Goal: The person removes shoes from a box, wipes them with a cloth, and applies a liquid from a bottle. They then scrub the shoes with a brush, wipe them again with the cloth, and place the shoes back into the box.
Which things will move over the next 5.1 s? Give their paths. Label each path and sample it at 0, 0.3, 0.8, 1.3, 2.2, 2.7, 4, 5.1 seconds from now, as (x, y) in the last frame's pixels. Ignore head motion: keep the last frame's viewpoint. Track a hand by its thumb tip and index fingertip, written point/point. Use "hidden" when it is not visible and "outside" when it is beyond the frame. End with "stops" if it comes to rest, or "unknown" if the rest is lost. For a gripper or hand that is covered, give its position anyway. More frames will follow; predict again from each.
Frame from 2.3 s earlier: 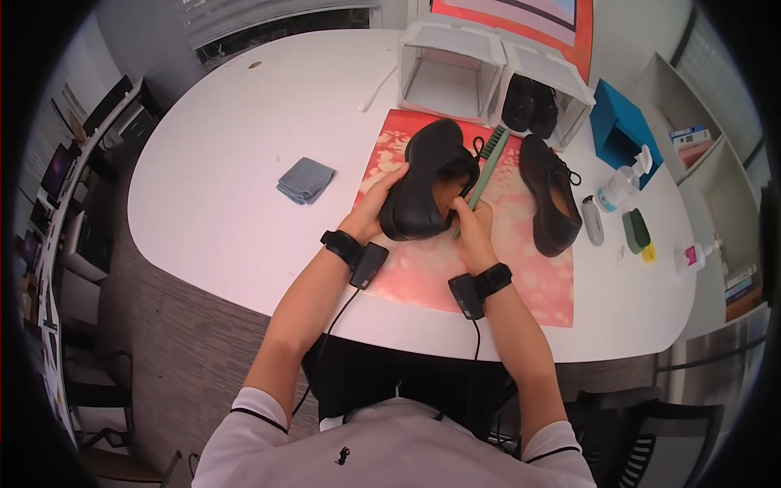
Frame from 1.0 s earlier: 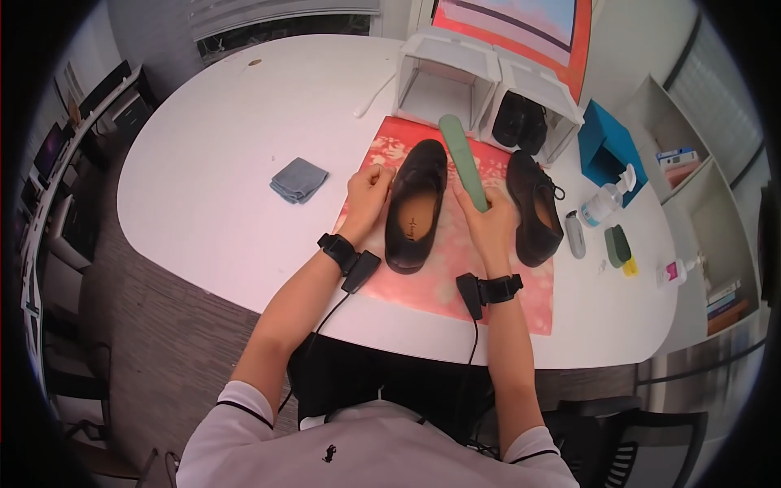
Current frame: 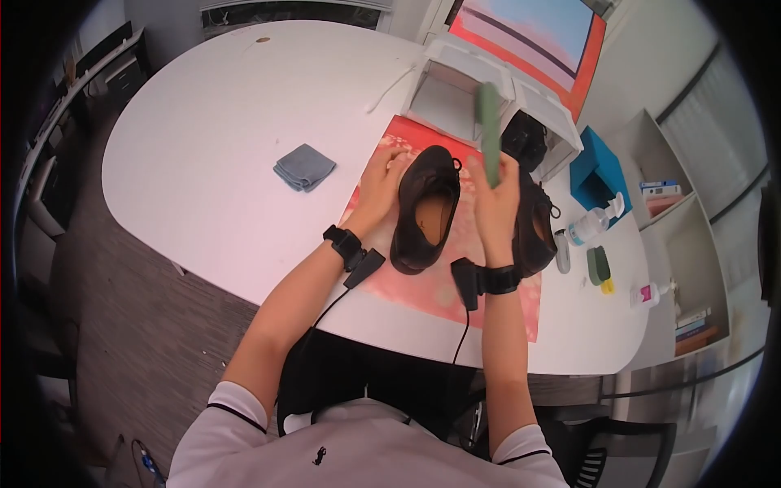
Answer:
black leather lace-up shoe: (426, 205) (426, 206) (460, 190) (449, 158) (441, 180) (422, 195) (409, 201) (408, 206)
long green shoe brush: (491, 135) (465, 187) (515, 190) (495, 182) (456, 188) (466, 192) (417, 220) (421, 220)
left hand: (404, 157)/(404, 150) (402, 167)/(399, 161) (432, 196)/(442, 193) (433, 190)/(420, 145) (417, 190)/(423, 158) (384, 171)/(394, 164) (364, 162)/(394, 173) (369, 164)/(397, 175)
right hand: (472, 159)/(490, 152) (445, 207)/(450, 214) (486, 213)/(478, 210) (485, 205)/(506, 180) (461, 215)/(470, 185) (463, 213)/(472, 185) (431, 244)/(424, 212) (431, 242)/(427, 212)

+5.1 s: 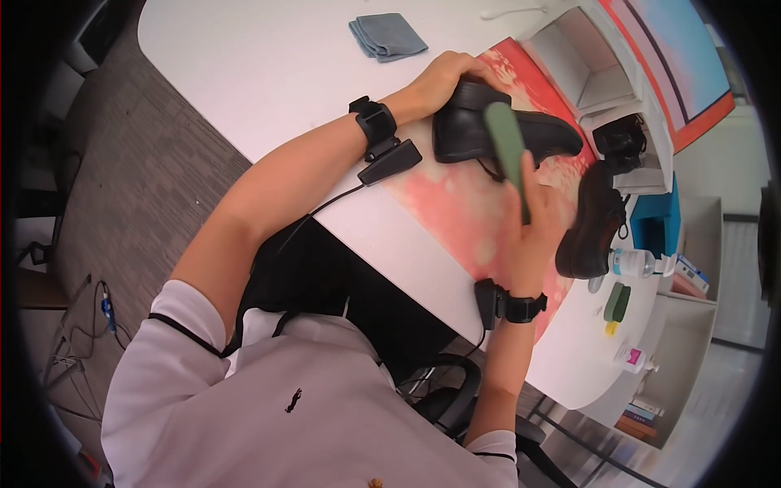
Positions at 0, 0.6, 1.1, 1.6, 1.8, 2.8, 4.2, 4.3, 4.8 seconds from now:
long green shoe brush: (510, 157) (518, 157) (475, 153) (490, 148) (529, 151) (507, 147) (485, 142) (508, 142) (463, 136)
right hand: (507, 188)/(524, 153) (511, 188)/(535, 154) (487, 192)/(502, 156) (493, 188)/(515, 150) (514, 181)/(538, 149) (506, 180)/(525, 147) (489, 182)/(505, 142) (507, 178)/(529, 140) (479, 179)/(486, 136)

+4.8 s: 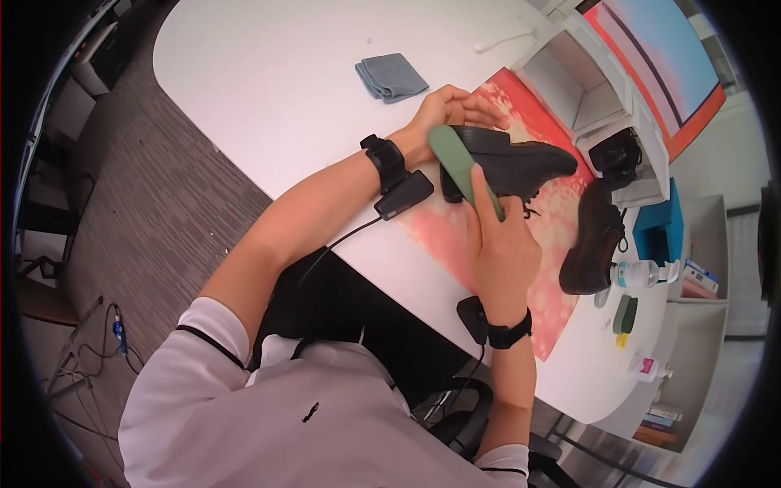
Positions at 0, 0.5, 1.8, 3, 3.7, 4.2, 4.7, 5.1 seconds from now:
long green shoe brush: (464, 171) (492, 160) (508, 187) (490, 191) (481, 215) (507, 208) (489, 214) (482, 224)
right hand: (480, 209)/(484, 170) (494, 200)/(505, 159) (499, 217)/(513, 183) (497, 222)/(512, 185) (494, 245)/(498, 210) (510, 235)/(521, 204) (498, 243)/(505, 211) (495, 250)/(498, 218)

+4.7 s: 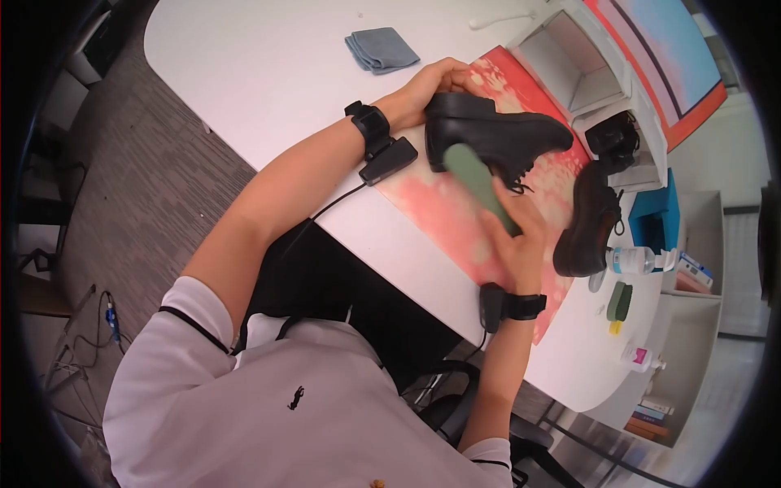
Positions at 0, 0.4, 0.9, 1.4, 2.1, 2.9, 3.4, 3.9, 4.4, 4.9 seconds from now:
long green shoe brush: (480, 187) (472, 197) (466, 200) (480, 200) (464, 193) (473, 183) (513, 177) (527, 178) (525, 179) (513, 158)
left hand: (467, 66)/(484, 99) (467, 66)/(484, 98) (467, 67)/(485, 99) (468, 68)/(485, 100) (478, 73)/(491, 99) (476, 83)/(483, 93) stops
right hand: (489, 218)/(496, 183) (485, 224)/(489, 191) (485, 224)/(489, 192) (492, 224)/(497, 191) (477, 218)/(484, 185) (487, 210)/(497, 178) (511, 204)/(529, 176) (523, 204)/(540, 181) (522, 205)/(538, 182) (513, 186)/(533, 161)

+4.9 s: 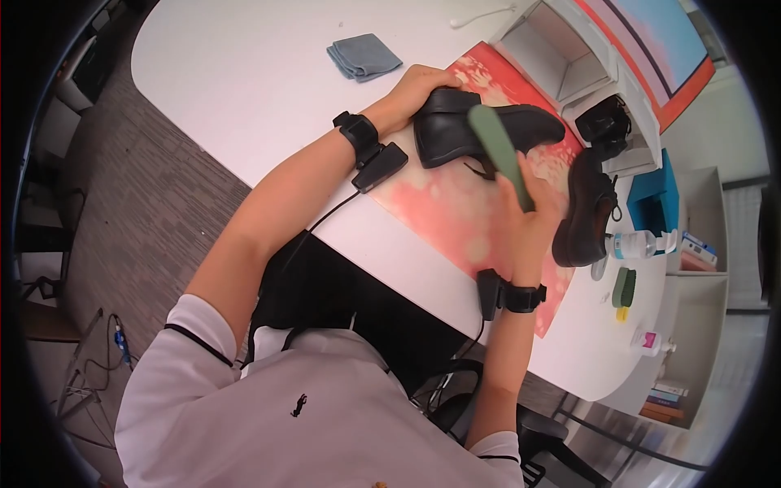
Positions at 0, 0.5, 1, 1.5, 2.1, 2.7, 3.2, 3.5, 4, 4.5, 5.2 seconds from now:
black leather lace-up shoe: (483, 129) (483, 130) (486, 131) (494, 129) (494, 118) (484, 101) (484, 102) (477, 108) stops
long green shoe brush: (502, 154) (521, 159) (538, 171) (537, 168) (522, 167) (520, 169) (518, 168) (523, 163) (509, 166) (502, 168) (516, 167)
left hand: (455, 81)/(464, 93) (457, 82)/(466, 91) (445, 122)/(476, 94) (471, 128)/(474, 91) (434, 114)/(473, 77) (445, 127)/(451, 125) (476, 111)/(482, 114) (472, 136)/(474, 137) (469, 144)/(470, 135) stops
right hand: (503, 182)/(522, 155) (517, 184)/(536, 164) (533, 191)/(551, 176) (533, 191)/(550, 174) (517, 190)/(532, 173) (515, 191)/(529, 174) (514, 191)/(528, 174) (516, 187)/(532, 167) (508, 192)/(525, 170) stops

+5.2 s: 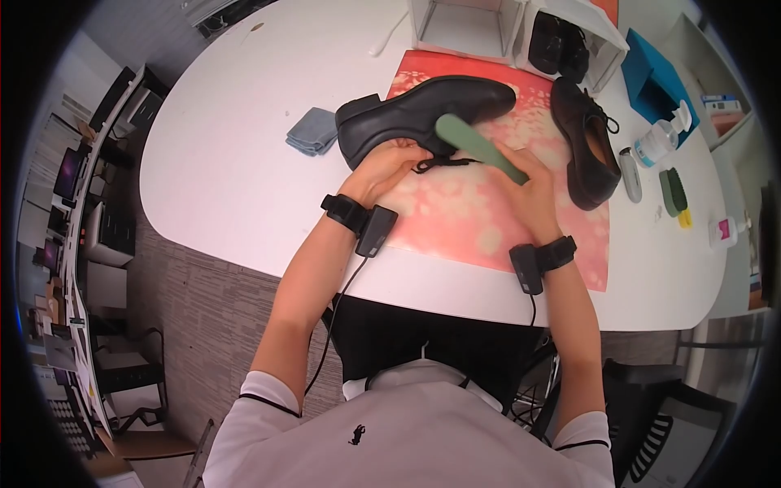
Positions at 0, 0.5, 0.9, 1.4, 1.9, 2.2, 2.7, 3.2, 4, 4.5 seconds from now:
long green shoe brush: (480, 146) (471, 161) (474, 159) (499, 137) (506, 134) (501, 132) (508, 140) (503, 138) (478, 139) (462, 145)
left hand: (428, 152)/(424, 145) (425, 150)/(424, 145) (425, 149)/(429, 142) (424, 150)/(430, 141) (424, 150)/(427, 143) (425, 150)/(429, 144) (427, 153)/(428, 149) (432, 135)/(430, 137) (443, 147)/(435, 156) (444, 149)/(432, 165)
right hand: (489, 174)/(493, 144) (490, 176)/(492, 147) (492, 177)/(494, 148) (507, 164)/(515, 137) (510, 158)/(520, 134) (506, 159)/(516, 134) (513, 166)/(519, 140) (510, 164)/(517, 138) (487, 164)/(495, 136) (476, 167)/(483, 140)

